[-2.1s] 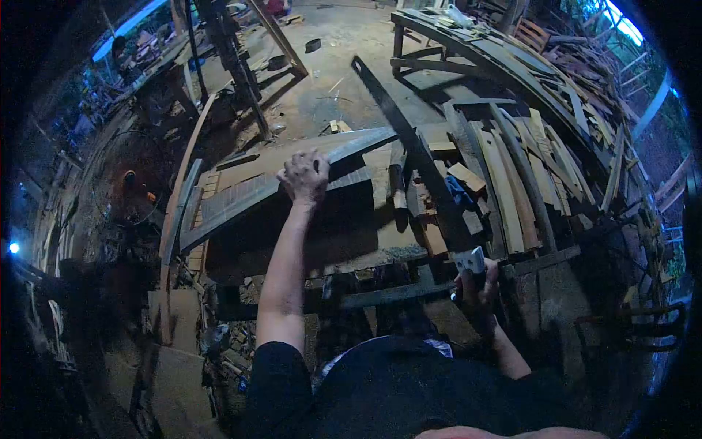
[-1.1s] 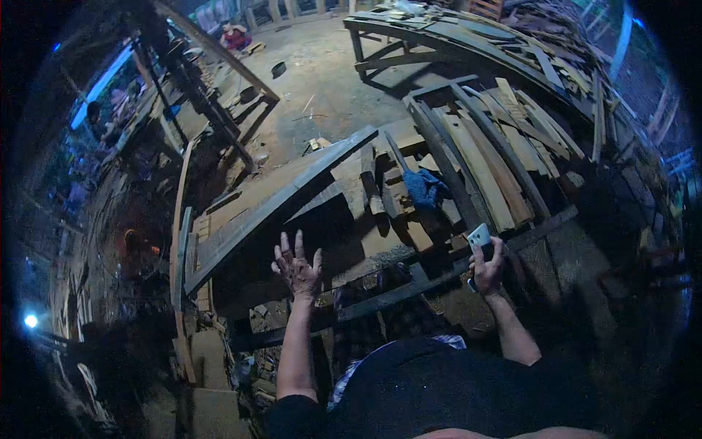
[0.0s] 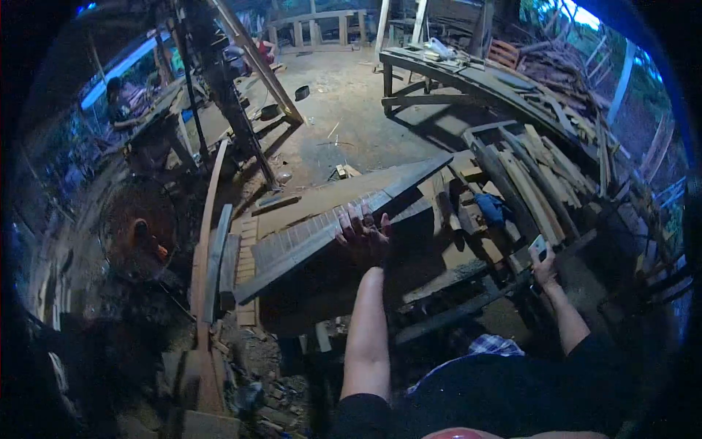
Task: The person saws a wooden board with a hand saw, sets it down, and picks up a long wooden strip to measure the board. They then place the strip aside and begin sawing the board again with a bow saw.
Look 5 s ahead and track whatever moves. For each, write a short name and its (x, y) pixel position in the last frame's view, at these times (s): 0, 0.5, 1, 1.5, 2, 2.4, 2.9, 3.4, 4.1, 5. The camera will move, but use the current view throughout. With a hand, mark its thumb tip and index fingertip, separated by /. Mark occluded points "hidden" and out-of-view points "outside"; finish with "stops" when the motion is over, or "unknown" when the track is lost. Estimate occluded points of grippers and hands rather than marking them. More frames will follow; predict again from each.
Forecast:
hand saw with white and black handle: (513, 203) (509, 202) (513, 204) (512, 203) (511, 201) (514, 201) (466, 228) (453, 233) (491, 214) (517, 209)
grey wooden board: (342, 223) (337, 229) (349, 223) (351, 215) (350, 216) (354, 215) (349, 223) (350, 223) (355, 216) (390, 240)
left hand: (383, 215)/(361, 203) (393, 221)/(364, 203) (395, 229)/(366, 202) (388, 221)/(363, 202) (356, 228)/(342, 214) (328, 250)/(320, 229) (310, 266)/(284, 251) (364, 242)/(344, 226) (405, 193)/(387, 185) (402, 230)/(373, 214)
right hand: (534, 249)/(542, 243) (532, 250)/(542, 236) (534, 249)/(542, 241) (531, 250)/(539, 243) (531, 253)/(536, 249) (537, 249)/(541, 248) (517, 271)/(519, 265) (514, 286)/(516, 274) (533, 285)/(536, 276) (542, 267)/(544, 263)

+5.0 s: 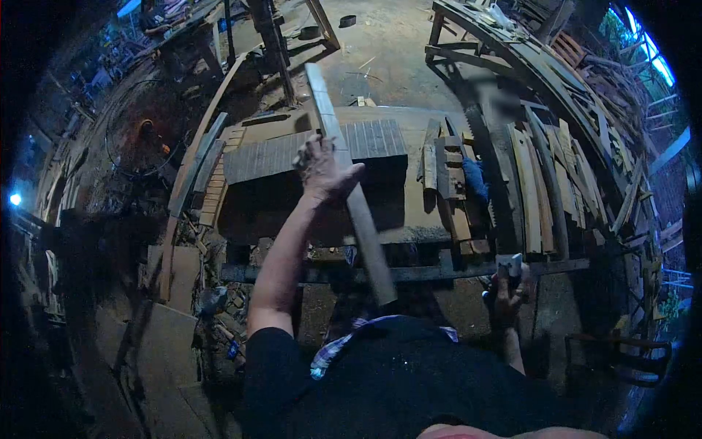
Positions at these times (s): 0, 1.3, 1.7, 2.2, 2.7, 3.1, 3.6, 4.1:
hand saw with white and black handle: (499, 192) (389, 152) (371, 153) (369, 167) (370, 150) (366, 137) (367, 138) (373, 160)
grey wooden board: (347, 176) (335, 137) (334, 135) (333, 138) (337, 137) stops
left hand: (361, 168)/(336, 144) (342, 122)/(336, 125) (336, 128)/(330, 129) (325, 128)/(324, 132) (329, 128)/(326, 130) (327, 126)/(324, 130) (333, 125)/(327, 126) (333, 123)/(329, 128)
right hand: (503, 269)/(508, 266) (413, 226)/(420, 213) (394, 230)/(403, 207) (388, 236)/(396, 218) (390, 219)/(398, 198) (386, 209)/(396, 185) (388, 212)/(399, 189) (398, 235)/(406, 214)

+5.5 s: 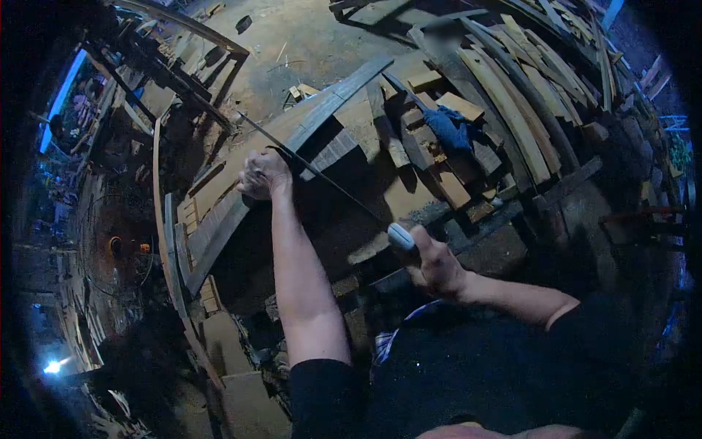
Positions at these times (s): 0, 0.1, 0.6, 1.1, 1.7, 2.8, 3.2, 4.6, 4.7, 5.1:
hand saw with white and black handle: (328, 180) (304, 161) (287, 148) (275, 140) (316, 168) (288, 153) (323, 175) (309, 176) (313, 179) (322, 185)
left hand: (265, 156)/(264, 161) (263, 155)/(263, 160) (263, 155)/(262, 160) (265, 153)/(263, 158) (262, 153)/(260, 159) (264, 153)/(262, 160) (264, 156)/(263, 162) (261, 169)/(259, 173) (258, 173)/(258, 179) (262, 165)/(260, 171)
right hand: (396, 256)/(398, 224) (372, 235)/(375, 205) (360, 222)/(364, 196) (349, 213)/(351, 186) (382, 242)/(386, 211) (351, 217)/(353, 191) (385, 241)/(386, 213) (381, 242)/(379, 209) (382, 244)/(379, 215) (386, 245)/(382, 221)

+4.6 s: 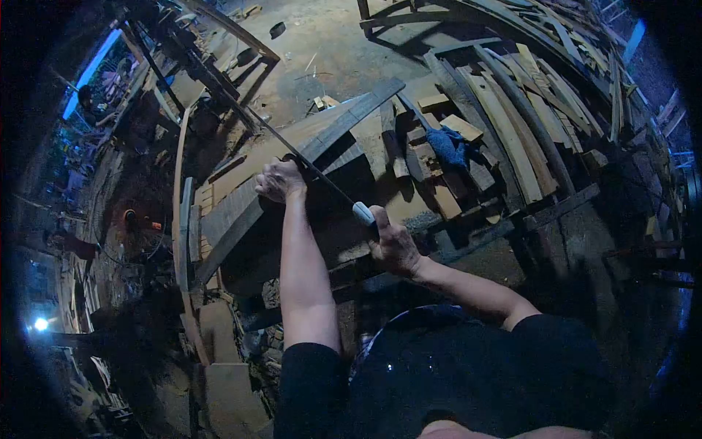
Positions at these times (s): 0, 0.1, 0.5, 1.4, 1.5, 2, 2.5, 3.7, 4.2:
hand saw with white and black handle: (317, 172) (320, 175) (327, 182) (330, 183) (322, 173) (313, 162) (302, 150) (334, 187) (429, 136)
grey wooden board: (294, 165) (292, 167) (294, 166) (293, 163) (294, 166) (298, 163) (295, 163) (278, 183) (293, 165)
left hand: (277, 166)/(276, 170) (275, 169)/(274, 175) (278, 162)/(276, 167) (282, 160)/(280, 167) (279, 162)/(273, 167) (280, 162)/(276, 166) (279, 160)/(273, 163) (278, 157)/(279, 164) (301, 157)/(290, 164)
right hand: (372, 238)/(372, 208) (373, 241)/(372, 213) (377, 242)/(374, 220) (376, 246)/(375, 220) (365, 234)/(366, 206) (352, 224)/(357, 198) (350, 215)/(354, 195) (391, 245)/(391, 233) (482, 212)/(491, 197)

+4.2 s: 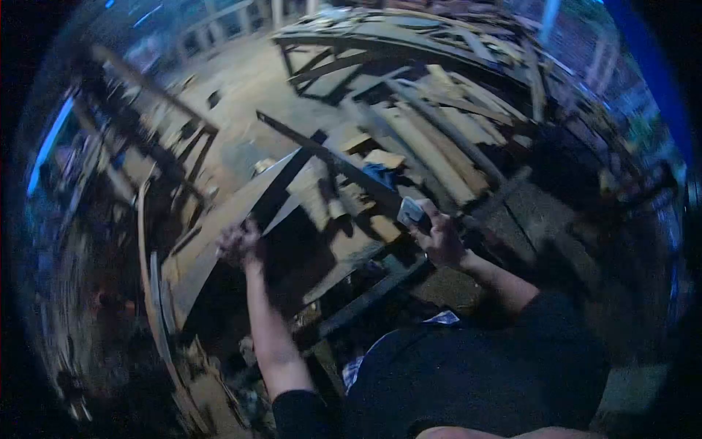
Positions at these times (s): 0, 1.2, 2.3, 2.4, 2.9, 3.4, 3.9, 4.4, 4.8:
hand saw with white and black handle: (351, 172) (454, 95) stops
grey wooden board: (244, 225) (250, 218) (318, 201) (357, 176) (381, 168) (367, 154) (372, 169) stops
long brown wooden strip: (146, 291) (146, 291) (146, 291) (146, 291) (146, 291) (142, 300) (117, 292) (179, 212) (223, 218)
left hand: (249, 217)/(240, 225) (254, 225)/(239, 223) (317, 284)/(300, 271) (300, 301)/(280, 290) (188, 378)/(184, 381) (169, 374)/(180, 385) (153, 380)/(170, 390) (203, 388)/(221, 403) (187, 372)/(204, 380)
right hand: (414, 224)/(418, 208) (468, 120)/(469, 104) (440, 242)/(440, 229) (442, 231)/(446, 224) (428, 212)/(435, 208) (430, 215)/(432, 192) (294, 195)/(288, 170) (176, 174)/(183, 190) (229, 185)/(227, 193)

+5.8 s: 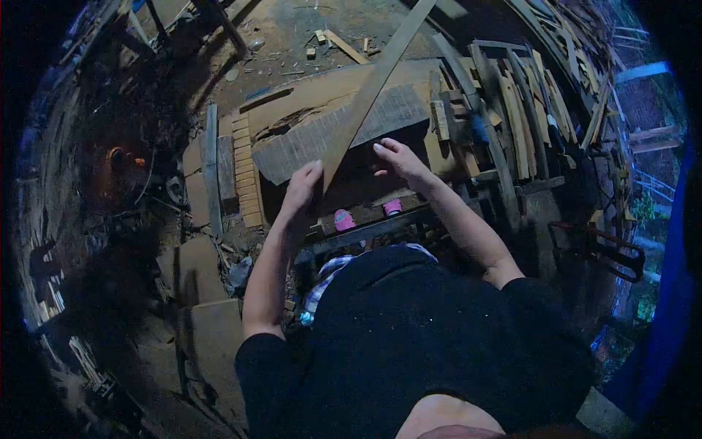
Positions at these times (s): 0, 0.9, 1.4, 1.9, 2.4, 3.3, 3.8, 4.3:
long brown wooden strip: (373, 88) (341, 71) (319, 33) (336, 79) (383, 136) (376, 175) (387, 145) (352, 116)
left hand: (322, 164)/(327, 171) (344, 86)/(366, 84) (340, 57)/(355, 60) (268, 36)/(274, 37) (139, 114)/(158, 101) (142, 209)/(147, 202) (187, 162)/(196, 151) (191, 105)/(214, 94)
right hand: (376, 144)/(371, 148) (375, 187)/(380, 164) (431, 194)/(434, 172) (495, 212)/(502, 197) (551, 198)/(554, 196) (565, 175)/(566, 160) (544, 175)/(549, 160) (514, 163)/(514, 150)

